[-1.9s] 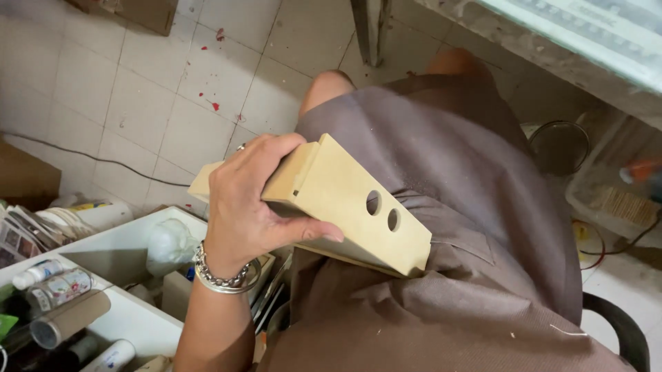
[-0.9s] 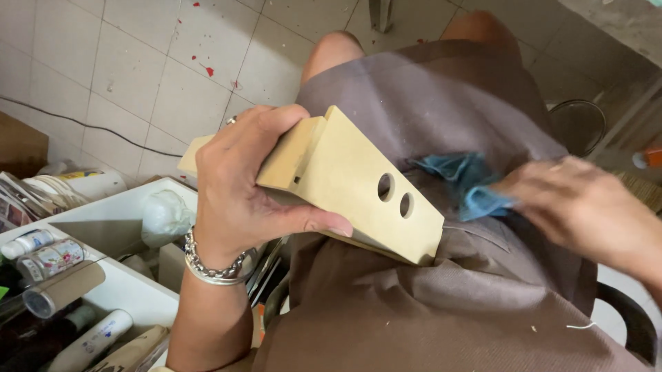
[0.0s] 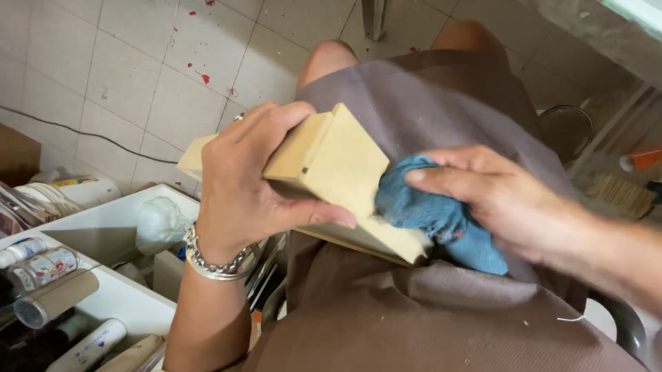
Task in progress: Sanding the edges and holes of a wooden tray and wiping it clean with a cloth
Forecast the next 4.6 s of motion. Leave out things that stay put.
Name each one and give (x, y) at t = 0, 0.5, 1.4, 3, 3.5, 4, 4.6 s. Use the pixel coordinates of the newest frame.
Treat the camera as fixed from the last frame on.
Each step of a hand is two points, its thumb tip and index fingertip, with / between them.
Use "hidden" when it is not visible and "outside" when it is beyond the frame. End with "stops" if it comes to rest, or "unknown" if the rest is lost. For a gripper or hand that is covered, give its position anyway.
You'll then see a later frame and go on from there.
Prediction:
wooden tray with two holes at each end: (329, 181) (331, 183) (336, 181) (320, 203) (234, 247) (296, 251) (317, 253)
blue cloth: (434, 210) (479, 175) (501, 182) outside hidden hidden hidden
left hand: (356, 225)/(309, 123) (355, 223)/(306, 128) (359, 224)/(309, 131) (308, 236)/(247, 136) outside/(114, 338) (197, 352)/(211, 303) outside/(320, 333)
right hand: (416, 182)/(396, 198) (489, 203)/(490, 177) (511, 151)/(488, 155) outside unknown

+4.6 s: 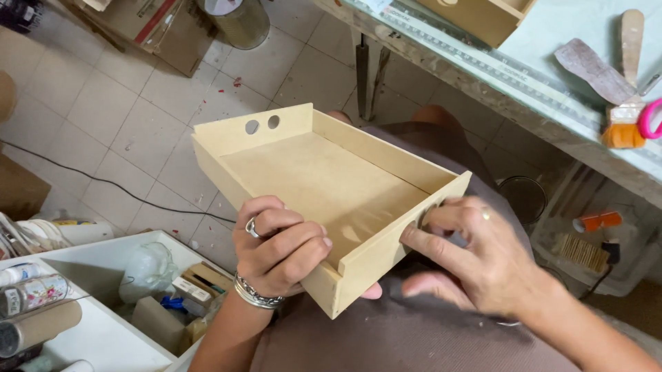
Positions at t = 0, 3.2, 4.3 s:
left hand: (375, 292)/(325, 244) (367, 117)/(364, 134) (371, 121)/(372, 135)

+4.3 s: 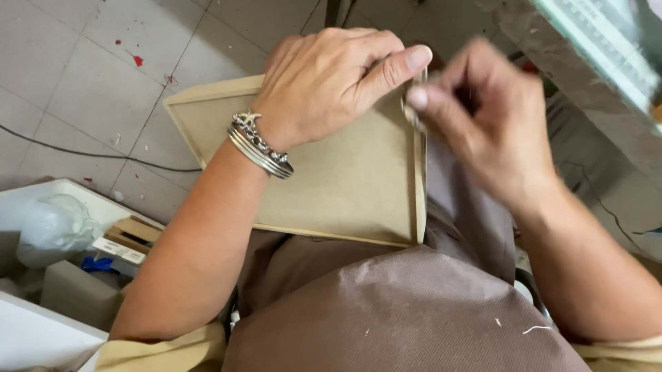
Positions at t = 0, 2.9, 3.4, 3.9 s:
wooden tray with two holes at each end: (326, 170) (324, 153) (321, 159) (314, 154)
small folded sandpaper piece: (416, 106) (438, 204) (438, 126) (438, 63)
left hand: (417, 53)/(393, 76) (386, 41)/(364, 56) (406, 39)/(365, 76) (401, 29)/(377, 73)
right hand: (409, 98)/(437, 107) (421, 208)/(443, 221) (417, 131)/(439, 146) (413, 68)/(439, 89)

